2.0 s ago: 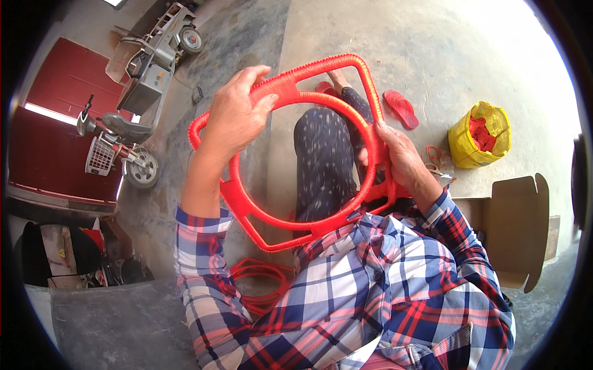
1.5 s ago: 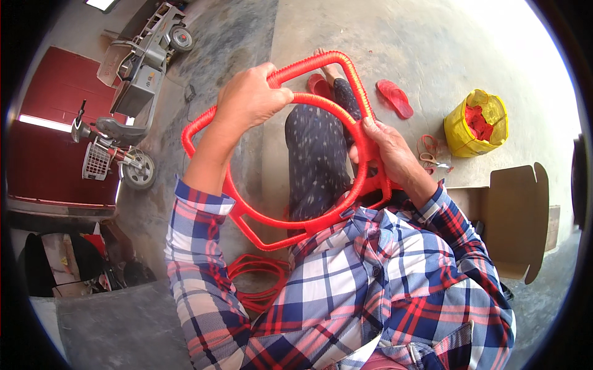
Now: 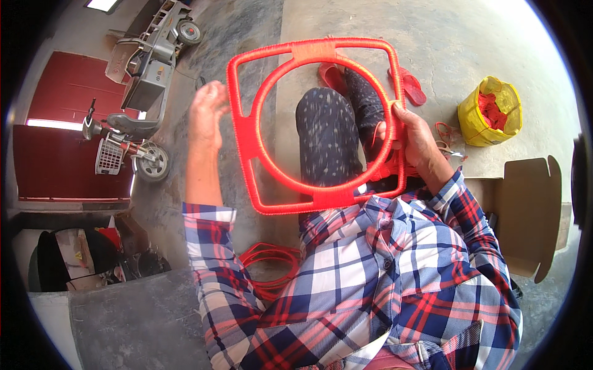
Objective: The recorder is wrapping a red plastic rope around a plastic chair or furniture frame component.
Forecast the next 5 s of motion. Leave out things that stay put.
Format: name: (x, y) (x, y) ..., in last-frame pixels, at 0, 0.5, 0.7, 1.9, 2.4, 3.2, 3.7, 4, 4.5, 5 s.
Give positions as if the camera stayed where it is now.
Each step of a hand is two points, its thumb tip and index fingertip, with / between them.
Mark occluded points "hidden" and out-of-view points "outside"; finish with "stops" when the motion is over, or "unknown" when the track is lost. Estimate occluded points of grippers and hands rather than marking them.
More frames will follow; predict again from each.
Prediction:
red rope-wrapped frame: (318, 125) (318, 124) (318, 127) (329, 121) (336, 131) (339, 147) (342, 147) (340, 149) (348, 145) (344, 145)
scissors: (448, 152) (448, 152) (448, 152) (448, 152) (448, 152) (448, 152) (448, 152) (460, 158) (464, 163) (461, 164)
left hand: (211, 84)/(220, 83) (234, 108)/(250, 112) (241, 116)/(253, 116) (315, 172)/(313, 165) (338, 171)/(338, 165) (353, 185)/(351, 168) (365, 202)/(376, 181) (369, 211)/(378, 192) (379, 207)/(382, 198) (370, 201)/(374, 192)
right hand: (398, 104)/(385, 111) (400, 103)/(390, 111) (401, 104)/(390, 112) (393, 113)/(382, 118) (412, 96)/(381, 106) (456, 156)/(453, 157) (439, 174)/(438, 175) (440, 177)/(438, 178) (450, 182)/(448, 187) (441, 187)/(440, 188)

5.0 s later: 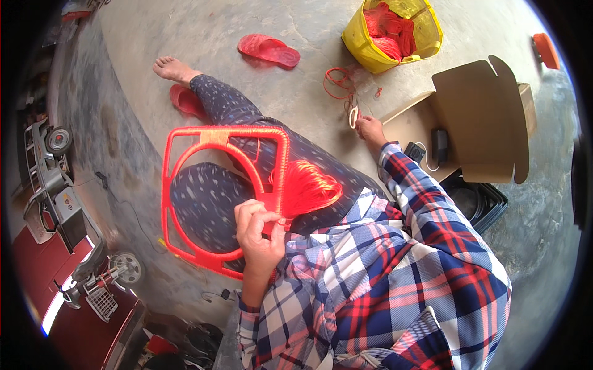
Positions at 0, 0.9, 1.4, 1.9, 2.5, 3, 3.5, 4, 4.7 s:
red rope-wrapped frame: (222, 196) (209, 200) (208, 201) (211, 198) (211, 208) (214, 198) (210, 198) (202, 196) (202, 193)
scissors: (355, 114) (247, 301) (252, 266) (256, 237) (240, 212) (337, 98) (356, 117) (335, 128) (335, 128)
left hand: (280, 222)/(277, 217) (232, 197)/(226, 199) (229, 195)/(223, 198) (244, 200)/(239, 202) (261, 202)/(256, 202) (234, 195)/(219, 172) (248, 197)/(241, 197) (227, 201)/(221, 203) (228, 199)/(222, 203)
right hand: (355, 119)/(355, 121) (319, 241)/(295, 241) (276, 199)/(288, 245) (267, 210)/(268, 228) (258, 184)/(265, 204) (331, 96)/(341, 108) (352, 114)/(355, 124) (313, 92)/(310, 94) (242, 203)/(250, 201)

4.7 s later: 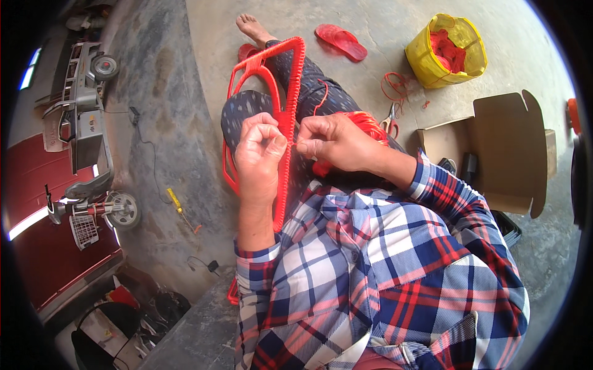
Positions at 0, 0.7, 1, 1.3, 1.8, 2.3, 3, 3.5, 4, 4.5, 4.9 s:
red rope-wrapped frame: (264, 123) (268, 130) (261, 134) (262, 131) (258, 136) (262, 140) (231, 130) (217, 145) (201, 199) (258, 252) (272, 257)
red rope bundle: (359, 131) (359, 131) (359, 131) (359, 131) (359, 131) (359, 131) (320, 163) (391, 101) (352, 41) (367, 38) (358, 38)
left hand: (288, 137)/(280, 140) (292, 128)/(282, 109) (300, 138)/(292, 121) (299, 136)/(293, 121) (292, 136)/(288, 123) (301, 139)/(291, 123) (306, 158)/(281, 140) (294, 161)/(269, 147) (237, 187)/(216, 185) (279, 227)/(275, 231) (296, 237)/(292, 237)
right hand: (298, 149)/(305, 151) (309, 119)/(317, 132) (342, 93)/(333, 101) (397, 93)/(398, 98) (381, 148)/(376, 137) (366, 88)/(366, 85) (351, 143)/(342, 123) (406, 76)/(394, 60) (358, 22)/(358, 17) (373, 28)/(375, 15) (363, 29)/(366, 14)

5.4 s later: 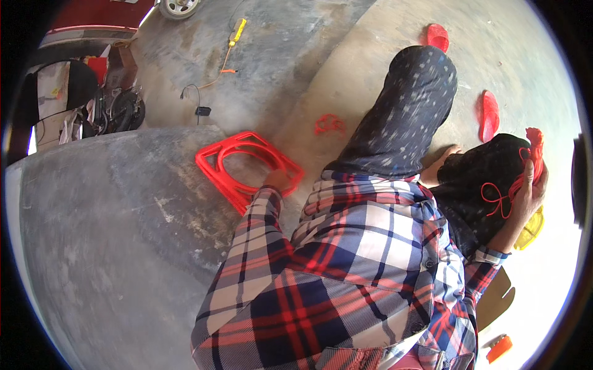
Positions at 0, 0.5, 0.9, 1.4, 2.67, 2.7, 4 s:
red rope-wrapped frame: (248, 167) (251, 162) (250, 165) (257, 164) (251, 163) (248, 165) (240, 149)
red rope bundle: (530, 163) (532, 164) (530, 157) (534, 162) (530, 150) stops
left hand: (290, 182)/(286, 176) (286, 175)/(283, 174) (290, 175)/(284, 170) (315, 207)/(315, 201) (291, 177)/(281, 172) (288, 179)/(278, 176) (259, 176)/(257, 169)
right hand: (531, 160)/(536, 155) (532, 162)/(538, 156) (529, 157)/(535, 153) (533, 160)/(540, 156) (527, 149)/(534, 145) stops

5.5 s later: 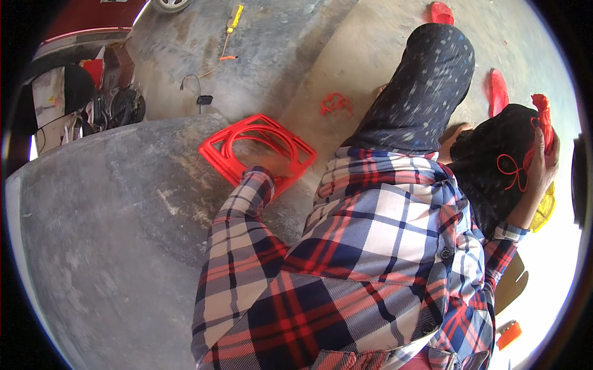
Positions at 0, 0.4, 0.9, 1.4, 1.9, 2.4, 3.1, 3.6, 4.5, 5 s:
red rope-wrapped frame: (258, 153) (257, 155) (259, 156) (223, 185) stops
red rope bundle: (541, 128) (541, 126) (540, 127) (544, 130) (480, 149) (453, 114) (430, 109) (424, 110) (412, 101) (411, 92)
black plastic frame: hidden hidden hidden hidden (478, 311) (478, 311) (426, 287) (427, 286) (460, 317) (537, 280)
left hand: (287, 173)/(282, 169) (279, 172)/(277, 168) (286, 168)/(284, 166) (328, 131)/(325, 123) (494, 159)/(491, 126) (466, 82)/(461, 92) (448, 89)/(436, 98) (441, 92)/(432, 101) (429, 84)/(422, 91) (424, 71)/(420, 80)
right hand: (538, 128)/(545, 125) (538, 127)/(544, 124) (538, 129)/(544, 125) (546, 133)/(542, 123) (494, 148)/(473, 143) (515, 185)/(508, 175) (454, 300)/(457, 310) (446, 306)/(457, 312) (487, 337)/(501, 338) unknown

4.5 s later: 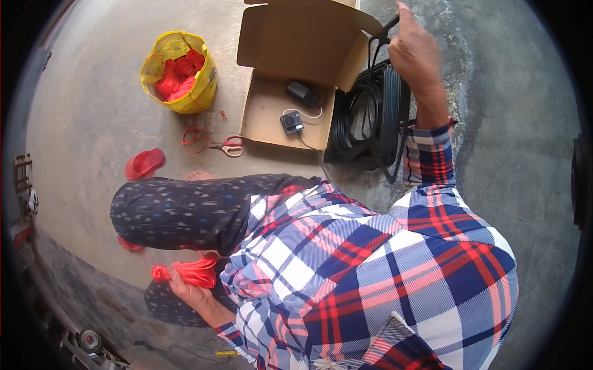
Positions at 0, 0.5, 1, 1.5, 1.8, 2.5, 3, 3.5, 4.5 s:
red rope bundle: (188, 272) (184, 282) (193, 351) (178, 326) (165, 269) (139, 262) (140, 164) (180, 246) (183, 239)
black plastic frame: (385, 97) (263, 37) (120, 266) (167, 278) (160, 287) (157, 290) stops
left hand: (169, 268)/(177, 263) (165, 283)/(171, 275) (180, 361)/(175, 347) (156, 330)/(159, 315) (142, 269)/(147, 260) (145, 275)/(144, 247) (170, 259)/(177, 254) (169, 258)/(172, 257) (174, 260)/(179, 258)

